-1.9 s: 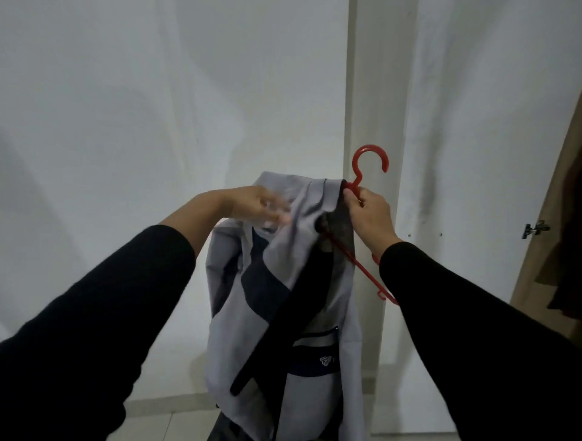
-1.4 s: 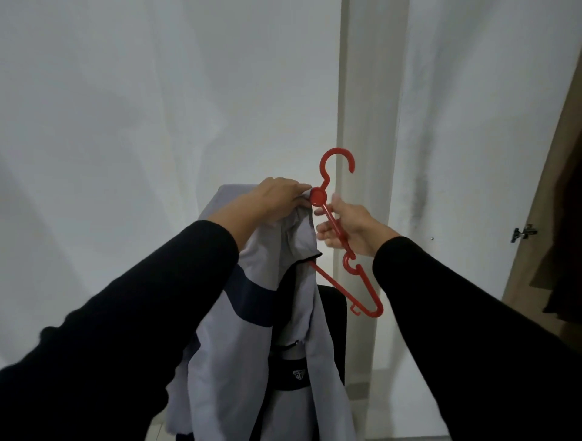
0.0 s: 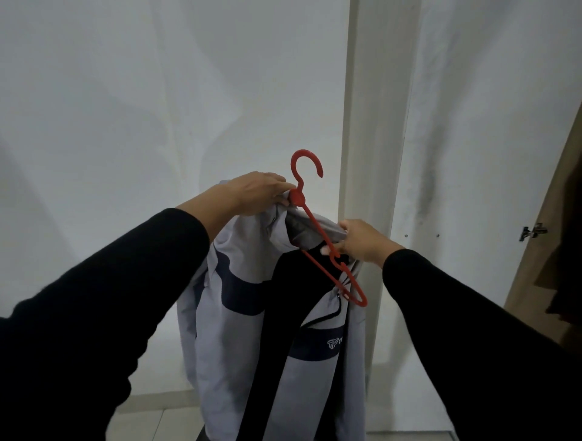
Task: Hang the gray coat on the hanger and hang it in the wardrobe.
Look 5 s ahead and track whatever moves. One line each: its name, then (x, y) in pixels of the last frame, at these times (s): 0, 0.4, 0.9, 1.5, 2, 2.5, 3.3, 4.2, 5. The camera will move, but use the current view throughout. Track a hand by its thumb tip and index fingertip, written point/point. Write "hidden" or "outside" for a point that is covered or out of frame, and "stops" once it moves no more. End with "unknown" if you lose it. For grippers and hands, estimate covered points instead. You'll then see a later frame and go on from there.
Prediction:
gray jacket with navy stripe: (273, 318) (275, 317) (272, 316) (268, 314) (294, 287) (286, 290) (299, 286) (304, 285) (312, 278)
red plastic hanger: (298, 216) (306, 220) (300, 206) (287, 202) (270, 138) (289, 152) (308, 150) (317, 134) (329, 149)
left hand: (283, 197)/(293, 192) (286, 199)/(299, 195) (292, 189)/(301, 191) (270, 195)/(268, 190) (261, 132)/(260, 145) (234, 147)/(235, 150) (252, 157)/(253, 162) (291, 131)/(282, 134) (223, 135)/(226, 132)
right hand: (323, 246)/(331, 244) (359, 255)/(365, 261) (361, 284)/(358, 287) (346, 204)/(345, 218) (323, 156)/(310, 144) (341, 165)/(346, 172) (358, 164)/(363, 172) (356, 150)/(367, 167) (367, 167)/(376, 178)

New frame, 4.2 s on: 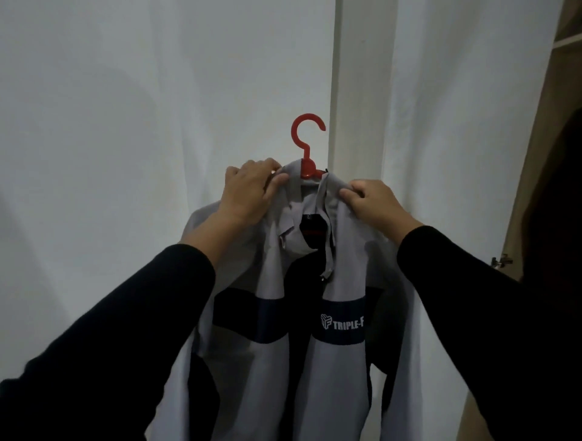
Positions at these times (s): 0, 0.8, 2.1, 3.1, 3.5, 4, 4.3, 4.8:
gray jacket with navy stripe: (296, 314) (303, 306) (307, 300) (453, 298) (540, 290) (543, 263) (539, 240) (562, 236)
red plastic hanger: (308, 175) (318, 186) (319, 156) (505, 156) outside (580, 154) outside outside
left hand: (285, 172)/(276, 173) (222, 172)/(224, 169) (273, 167)/(272, 176) (414, 173)/(399, 183) (487, 181)/(471, 189) (500, 169)/(488, 178) (522, 154)/(509, 160) (548, 162)/(546, 167)
right hand: (342, 189)/(352, 204) (352, 203)/(360, 214) (343, 154)/(344, 173) (530, 174)/(526, 181) outside outside (557, 134)/(576, 146) outside

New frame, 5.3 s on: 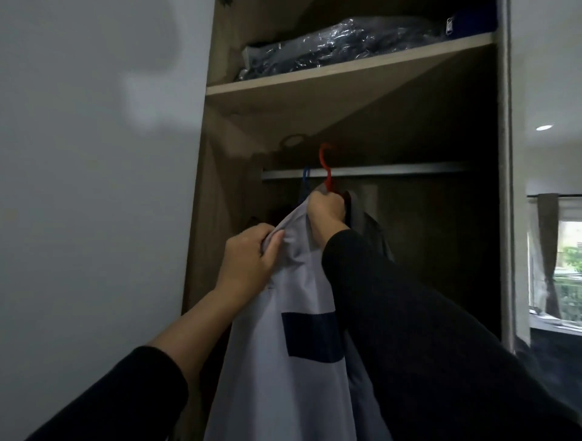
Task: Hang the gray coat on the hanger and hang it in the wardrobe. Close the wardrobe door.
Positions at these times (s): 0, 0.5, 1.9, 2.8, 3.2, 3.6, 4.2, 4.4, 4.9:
gray jacket with navy stripe: (296, 336) (303, 312) outside outside outside outside outside outside hidden
red plastic hanger: (328, 186) (345, 184) (368, 180) hidden hidden hidden hidden hidden hidden
white wardrobe door: (86, 236) (86, 236) (86, 236) outside outside outside outside outside outside
left hand: (281, 232)/(282, 240) (312, 220)/(313, 221) (165, 339)/(176, 310) unknown
right hand: (316, 190)/(311, 198) (337, 187)/(330, 199) (294, 263)/(312, 246) unknown

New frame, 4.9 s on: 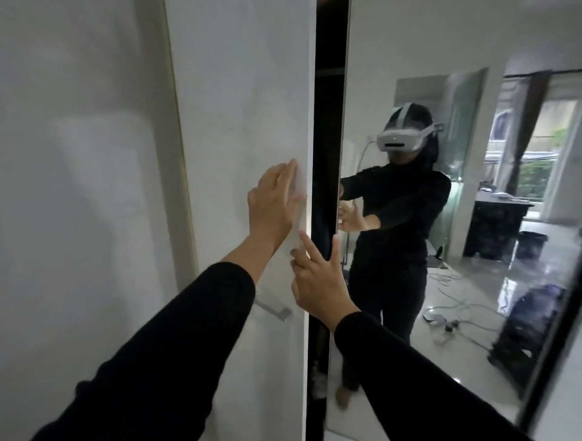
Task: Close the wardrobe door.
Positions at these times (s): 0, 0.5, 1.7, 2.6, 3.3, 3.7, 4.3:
white wardrobe door: (250, 223) (256, 219) outside stops
white wardrobe door: hidden (551, 349) (551, 349) outside outside outside hidden
left hand: (300, 190)/(290, 160) (323, 200)/(318, 164) (577, 237)/outside outside outside unknown
right hand: (299, 281)/(303, 267) (319, 269)/(315, 236) (523, 308)/(536, 271) (581, 325)/(580, 283) outside unknown

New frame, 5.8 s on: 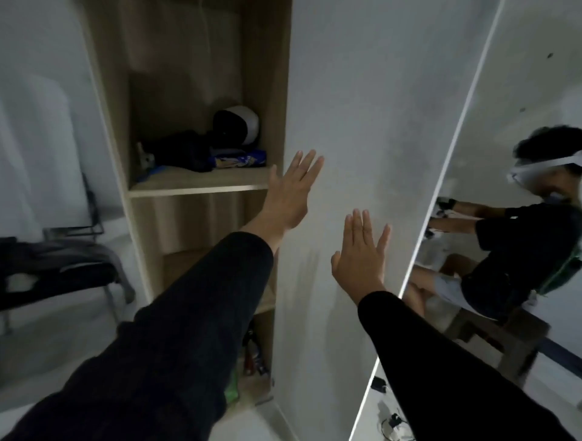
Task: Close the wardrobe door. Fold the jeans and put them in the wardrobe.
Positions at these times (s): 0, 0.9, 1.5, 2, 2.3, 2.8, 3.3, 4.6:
right hand: (340, 253)/(356, 216) outside unknown

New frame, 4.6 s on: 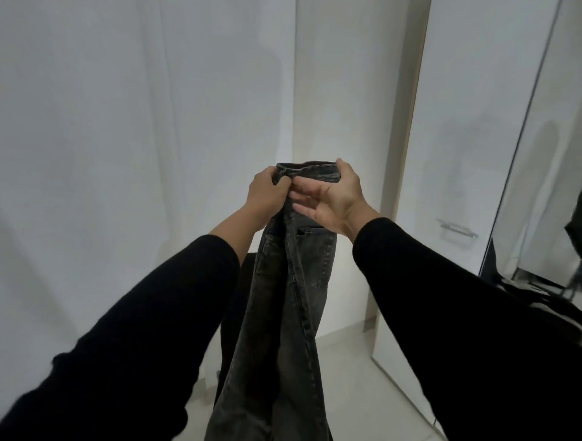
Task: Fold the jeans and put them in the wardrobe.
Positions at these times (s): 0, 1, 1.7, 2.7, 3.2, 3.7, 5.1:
dark gray jeans: (286, 309) (291, 288) (287, 294) (307, 289) (322, 293) (312, 299) (293, 312)
left hand: (284, 178)/(289, 177) (265, 203)/(263, 214) (265, 172)/(270, 188) (255, 165)/(269, 190) (290, 210)/(286, 252) (275, 192)/(280, 196) (272, 215)/(261, 210)
right hand: (336, 163)/(290, 185) (319, 146)/(319, 157) (368, 189)/(384, 206) (327, 189)/(317, 201) (344, 182)/(346, 196) (344, 184)/(334, 207) (316, 213)/(328, 221)

